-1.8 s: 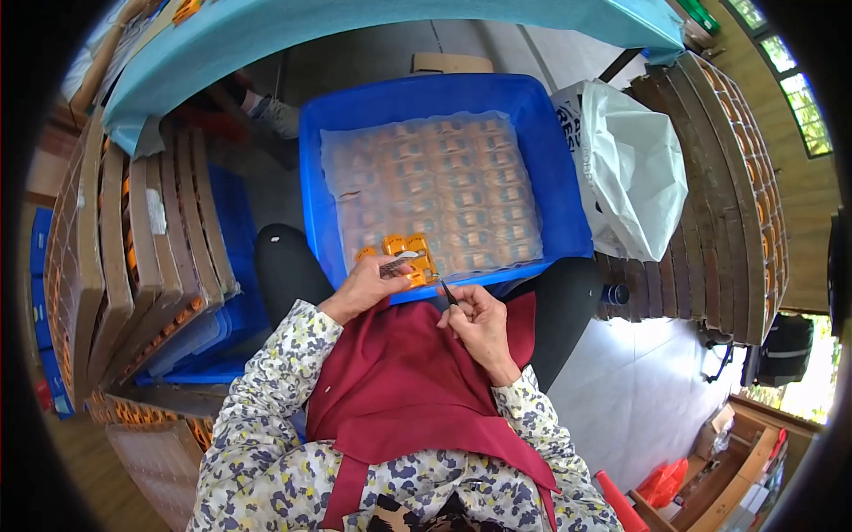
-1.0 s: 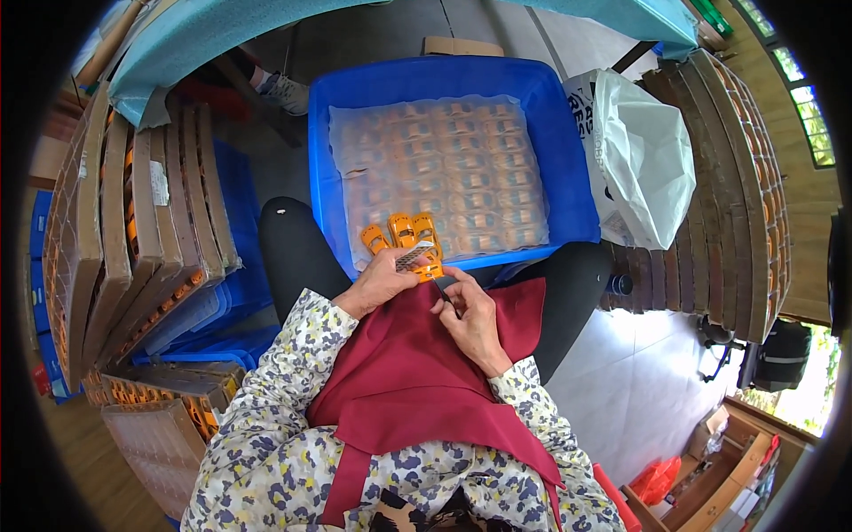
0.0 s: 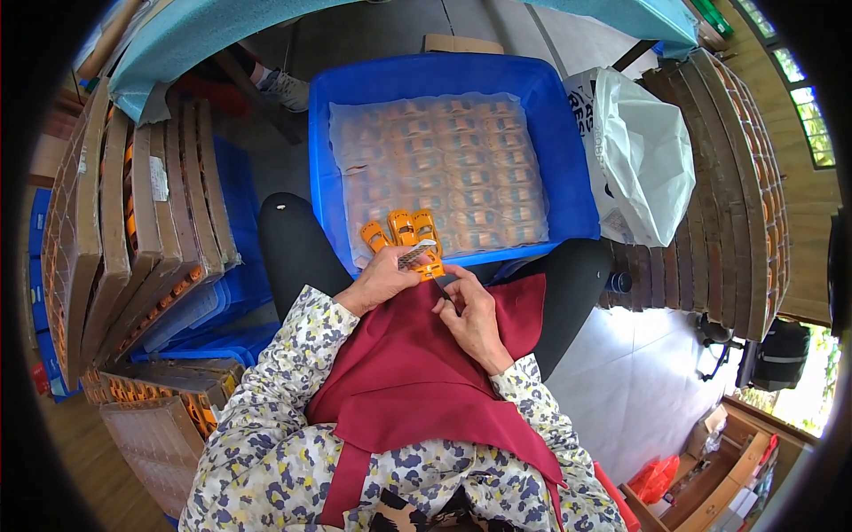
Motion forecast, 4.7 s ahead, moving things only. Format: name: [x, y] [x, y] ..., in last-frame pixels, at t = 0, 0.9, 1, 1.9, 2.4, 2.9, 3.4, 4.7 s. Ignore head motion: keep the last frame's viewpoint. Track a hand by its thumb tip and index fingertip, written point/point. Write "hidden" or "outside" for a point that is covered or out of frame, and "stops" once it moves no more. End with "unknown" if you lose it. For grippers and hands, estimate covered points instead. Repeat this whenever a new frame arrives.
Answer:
black tweezers: [443, 290] [438, 285] [447, 279] [457, 277] [450, 248] [439, 259] [445, 261] [453, 270]
black and white sticker sheet: [415, 255] [416, 254] [400, 241] [177, 8] [300, 154] [393, 237] [400, 239] [405, 247]
orange toy car shell: [429, 267] [422, 263] [409, 249] [170, 11] [163, 11] stops
left hand: [421, 277]/[429, 265] [417, 268]/[414, 259] [405, 257]/[399, 250] [170, 15]/[169, 8] [285, 114]/[332, 113] [382, 198]/[429, 203] [391, 200]/[433, 208] [395, 207]/[436, 215]
right hand: [443, 302]/[448, 296] [443, 301]/[445, 286] [452, 295]/[451, 289] [459, 288]/[460, 282] [450, 253]/[454, 231] [441, 261]/[439, 240] [447, 264]/[440, 241] [451, 269]/[445, 250]

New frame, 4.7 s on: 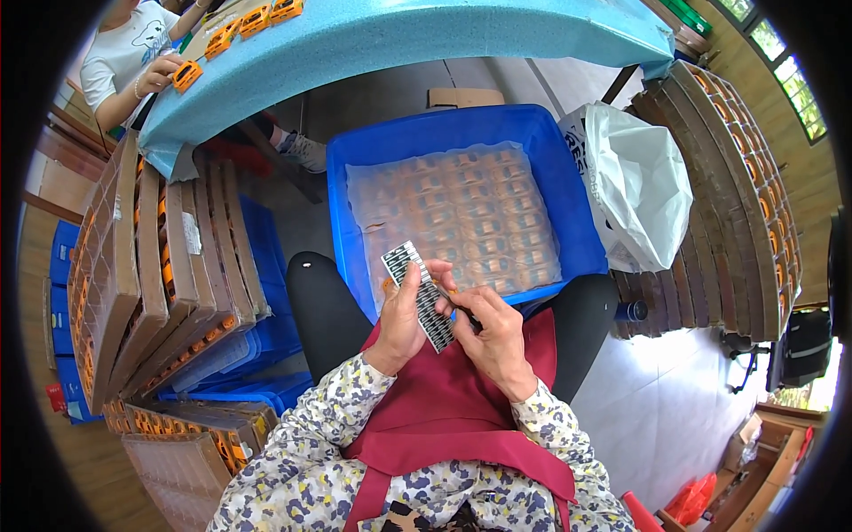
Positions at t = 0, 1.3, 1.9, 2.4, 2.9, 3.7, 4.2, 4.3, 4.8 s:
black tweezers: [465, 314] [494, 305] [467, 334] [461, 334] [461, 335] [461, 335] [478, 320] stops
black and white sticker sheet: [421, 295] [432, 263] [434, 298] [435, 300] [435, 302] [441, 299] [273, 202] [185, 150] [198, 71]
orange toy car shell: hidden [428, 294] [444, 311] [444, 312] [445, 313] [447, 313] [287, 171] [203, 119] [187, 74]
left hand: [409, 260]/[447, 265] [439, 283]/[436, 276] [439, 321]/[447, 310] [437, 322]/[446, 311] [437, 323]/[447, 312] [443, 321]/[445, 310] [305, 203]/[294, 199] [217, 144]/[214, 143] [191, 86]/[191, 74]
right hand: [463, 313]/[456, 296] [494, 316]/[490, 307] [469, 344]/[470, 333] [467, 346]/[464, 338] [466, 344]/[462, 337] [460, 347]/[465, 337] [480, 330]/[481, 323] [476, 330]/[475, 323] [482, 327]/[480, 318]

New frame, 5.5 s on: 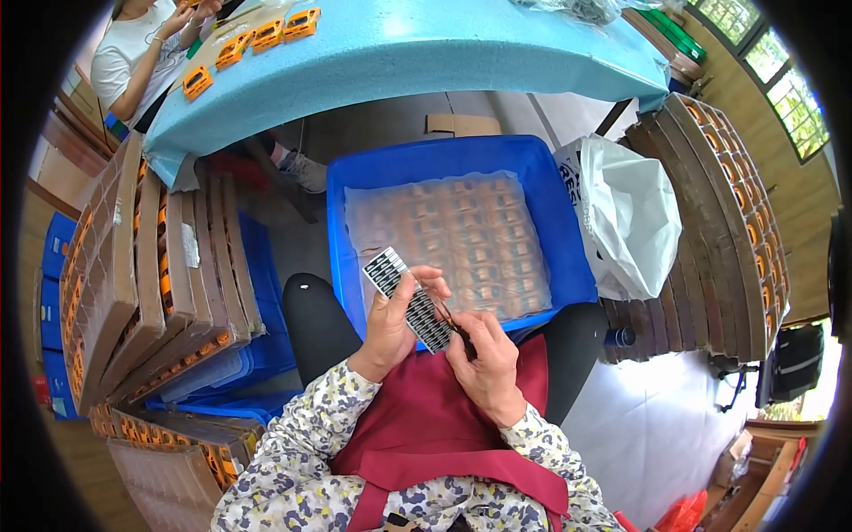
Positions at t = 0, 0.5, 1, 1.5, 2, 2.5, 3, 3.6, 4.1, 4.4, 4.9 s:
black and white sticker sheet: [409, 299] [417, 311] [417, 314] [418, 315] [421, 318] stops
left hand: [405, 274]/[435, 273] [416, 286]/[447, 297] [415, 287]/[444, 296] [418, 288]/[447, 297] [419, 289]/[447, 299] stops

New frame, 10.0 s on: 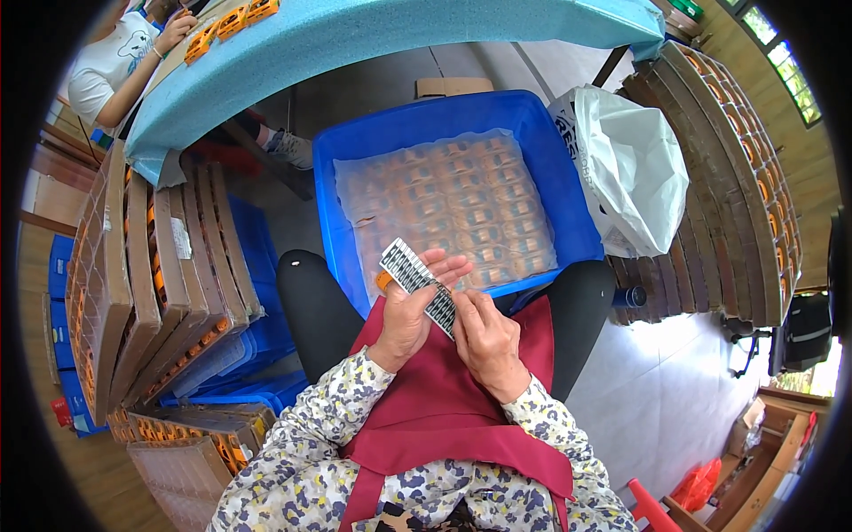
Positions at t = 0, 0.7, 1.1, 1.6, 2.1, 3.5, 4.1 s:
black tweezers: [447, 293] [454, 298] [452, 297] [452, 298] [458, 305] hidden [467, 298]
black and white sticker sheet: [422, 289] [422, 289] [427, 291] [426, 291] [429, 294] [442, 284] [430, 287]
left hand: [439, 285]/[440, 250] [437, 285]/[440, 255] [443, 285]/[447, 260] [442, 286]/[447, 261] [446, 290]/[450, 267] stops
right hand: [460, 317]/[458, 291] [465, 315]/[462, 294] [466, 315]/[462, 296] [463, 317]/[459, 300] [473, 321]/[469, 306] [613, 304]/[618, 290] [474, 316]/[473, 295]

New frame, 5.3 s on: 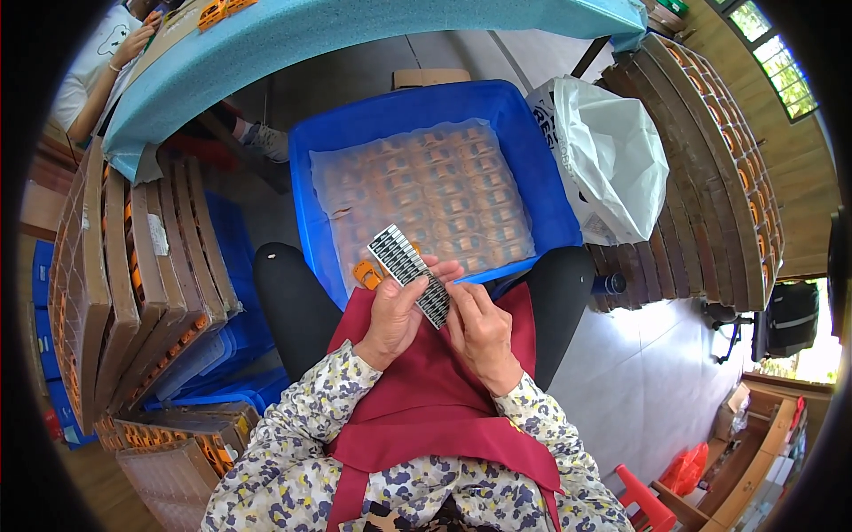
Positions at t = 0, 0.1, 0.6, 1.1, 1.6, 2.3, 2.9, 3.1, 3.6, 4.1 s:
black tweezers: [443, 286] [443, 286] [444, 297] [473, 275] [467, 273] [440, 303] [434, 320] stops
black and white sticker sheet: [410, 276] [410, 276] [406, 275] [404, 243] [399, 252] [390, 271] [406, 283] stops
orange toy car shell: [367, 275] [367, 275] [367, 275] [367, 275] [367, 264] [397, 263] [386, 300] stops
right hand: [455, 304]/[453, 287] [456, 305]/[452, 288] [454, 307]/[449, 291] [478, 288]/[474, 278] [473, 284]/[469, 275] [448, 314]/[443, 303] [443, 331]/[441, 321] stops

